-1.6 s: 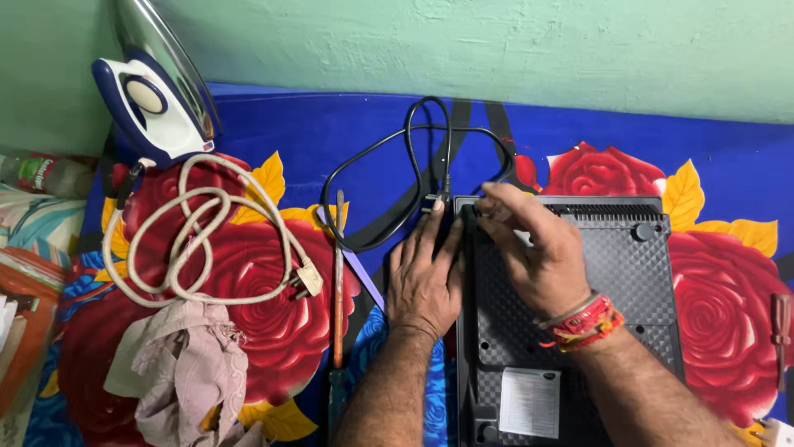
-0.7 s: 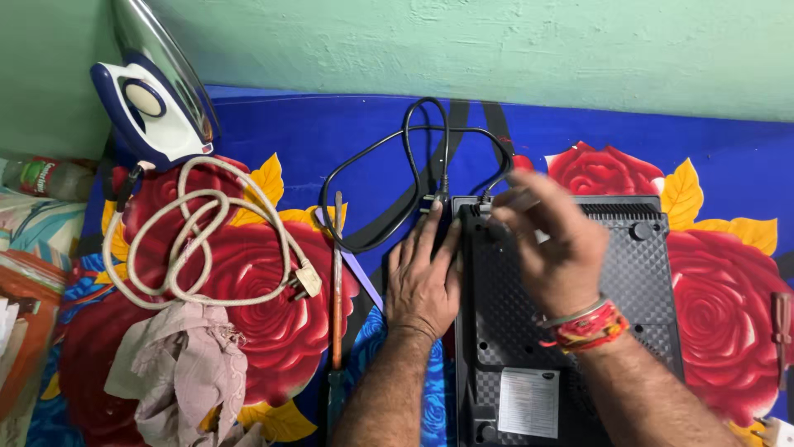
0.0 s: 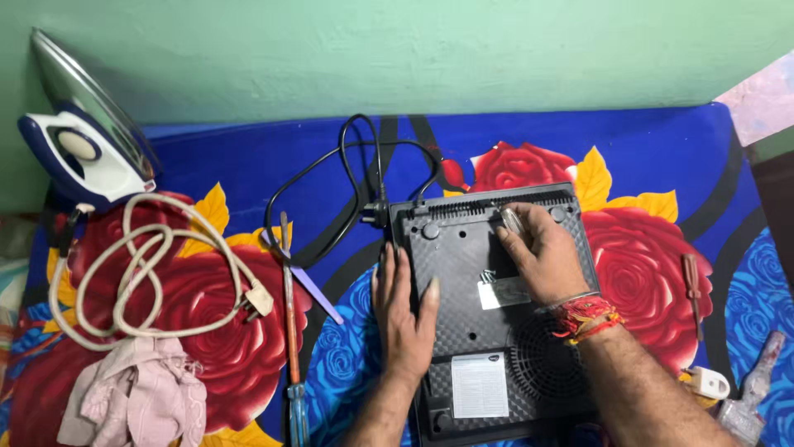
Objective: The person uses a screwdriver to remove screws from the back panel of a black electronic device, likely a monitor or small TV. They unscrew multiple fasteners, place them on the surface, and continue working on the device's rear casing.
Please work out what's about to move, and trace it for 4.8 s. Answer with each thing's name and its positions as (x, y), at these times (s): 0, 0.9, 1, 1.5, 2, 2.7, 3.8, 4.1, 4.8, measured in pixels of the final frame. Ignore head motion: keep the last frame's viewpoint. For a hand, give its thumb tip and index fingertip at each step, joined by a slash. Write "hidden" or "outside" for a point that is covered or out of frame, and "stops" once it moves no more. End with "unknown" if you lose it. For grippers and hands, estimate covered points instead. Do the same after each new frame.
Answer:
clear-handled tester screwdriver: (510, 221) (607, 268) (609, 269) (613, 264) (592, 273) (544, 243) (548, 245) (534, 237) (534, 237)
black induction cooktop: (499, 310) (512, 312) (516, 313) (510, 313) (511, 327) (510, 307) stops
left hand: (435, 285)/(399, 249) (442, 341)/(418, 312) (447, 345)/(419, 314) (426, 378)/(416, 346) (470, 341)/(432, 294) (460, 322)/(437, 270) (404, 290)/(395, 253) stops
right hand: (501, 233)/(509, 212) (573, 258)/(594, 254) (573, 259)/(594, 254) (571, 259)/(598, 255) (566, 275)/(583, 244) (532, 256)/(544, 233) (542, 269)/(551, 237) (521, 285)/(514, 268) (513, 288)/(511, 277)

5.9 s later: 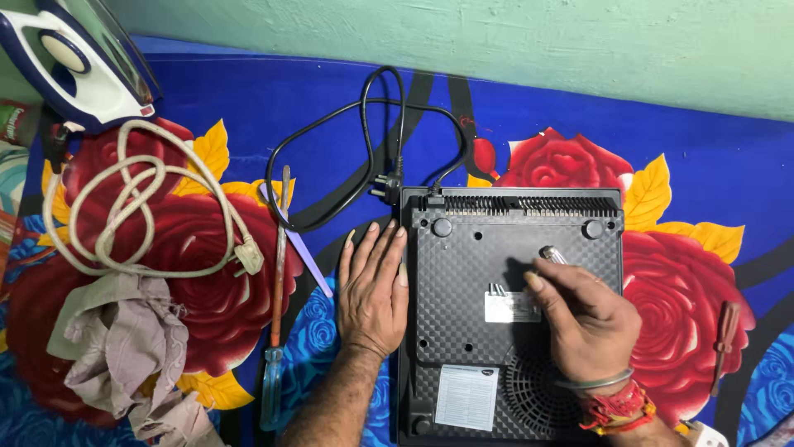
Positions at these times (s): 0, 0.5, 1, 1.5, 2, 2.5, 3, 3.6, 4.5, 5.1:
clear-handled tester screwdriver: (553, 257) (553, 257) (553, 257) (553, 257) (553, 257) (553, 257) hidden hidden (569, 254) (578, 248)
small metal screw: hidden hidden hidden (509, 289) (539, 306) (531, 267) hidden hidden (477, 225) (477, 225)
right hand: (536, 284)/(540, 264) (523, 287)/(516, 263) (521, 297)/(520, 280) (522, 301)/(524, 293) (556, 321)/(541, 294) (545, 274)/(527, 257) (484, 231)/(489, 221) (479, 234)/(480, 227) (577, 232)/(593, 217) (573, 260)/(593, 256)

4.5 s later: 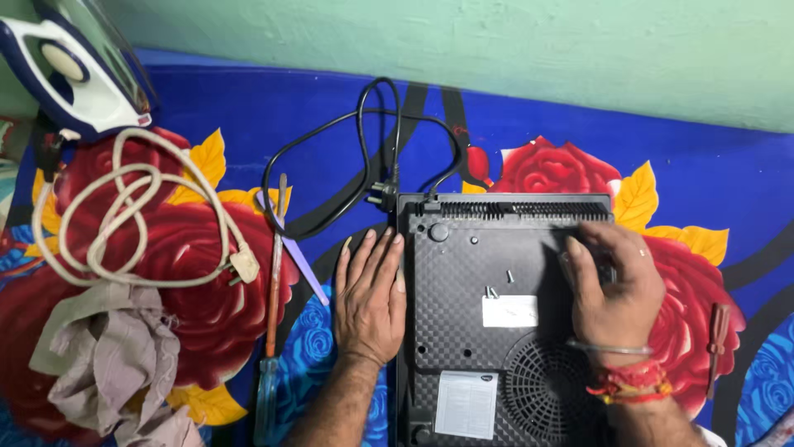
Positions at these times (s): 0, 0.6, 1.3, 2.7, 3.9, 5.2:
clear-handled tester screwdriver: (567, 262) (580, 258) (536, 212) (538, 263) (541, 272) (505, 320)
small metal screw: (474, 240) (474, 240) (475, 235) (481, 245) (479, 248) (478, 272)
left hand: (401, 280)/(399, 238) (400, 278)/(398, 236) (401, 274)/(399, 232) (393, 286)/(392, 254) stops
right hand: (573, 243)/(587, 228) (570, 272)/(589, 267) (551, 191)/(561, 171) (538, 210)/(553, 185) (550, 217)/(564, 190) (508, 239)/(509, 220)

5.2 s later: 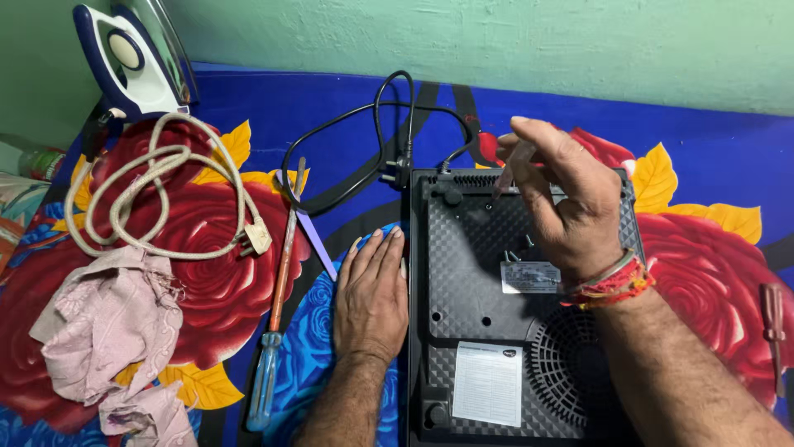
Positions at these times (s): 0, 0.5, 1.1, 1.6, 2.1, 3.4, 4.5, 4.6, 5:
right hand: (520, 165)/(516, 122) (505, 167)/(506, 115) (500, 175)/(496, 126) (502, 171)/(513, 121) (497, 163)/(513, 133) (504, 162)/(528, 112) (503, 186)/(520, 137) (502, 180)/(517, 134) (502, 176)/(541, 107)

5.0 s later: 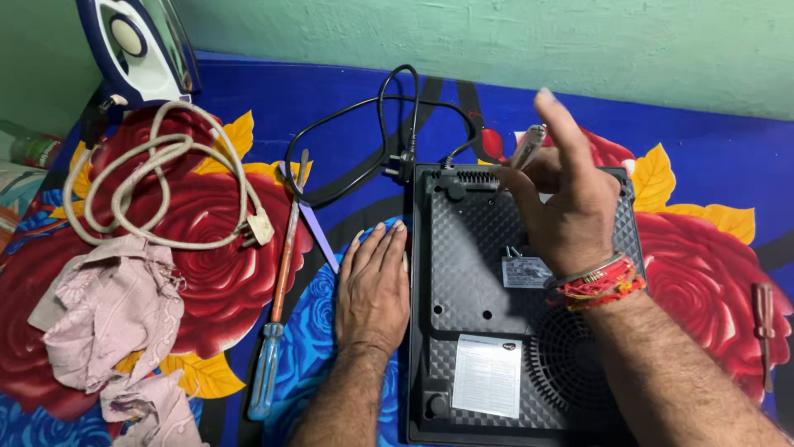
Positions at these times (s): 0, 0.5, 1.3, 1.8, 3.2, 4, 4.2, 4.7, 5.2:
clear-handled tester screwdriver: (524, 151) (516, 156) (528, 168) (517, 163) (492, 191) (482, 177) (483, 173) (481, 183) (480, 190)
left hand: (403, 261)/(401, 225) (404, 261)/(400, 223) (406, 261)/(400, 226) (467, 220)/(468, 190) (483, 192)/(486, 182) (477, 189)/(477, 177) stops
right hand: (507, 171)/(548, 101) (503, 164)/(518, 118) (521, 167)/(544, 130) (510, 173)/(526, 128) (502, 172)/(491, 181) (485, 168)/(495, 154) (489, 161)/(489, 162) (492, 170)/(494, 165) (489, 167)/(491, 171)

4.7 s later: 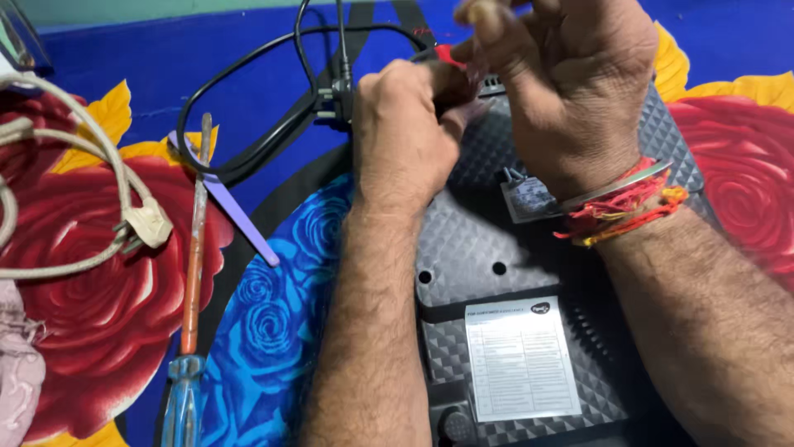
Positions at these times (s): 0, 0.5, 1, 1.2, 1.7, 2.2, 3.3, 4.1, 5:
clear-handled tester screwdriver: (479, 56) (480, 66) (487, 58) (484, 55) (485, 50) (490, 41) (489, 45) (491, 34) (490, 44)
left hand: (472, 104)/(472, 78) (473, 107)/(472, 72) (477, 105)/(473, 79) (476, 104)/(475, 78) (474, 108)/(474, 80) (472, 108)/(476, 76) (468, 111)/(472, 78) (480, 108)/(450, 27) (475, 112)/(436, 7)
right hand: (494, 23)/(498, 5) (488, 11)/(495, 16) (511, 10)/(504, 25) (495, 12)/(504, 10) (502, 6)/(509, 8) (496, 18)/(500, 10) (500, 9)/(509, 1) (500, 2)/outside (489, 23)/outside

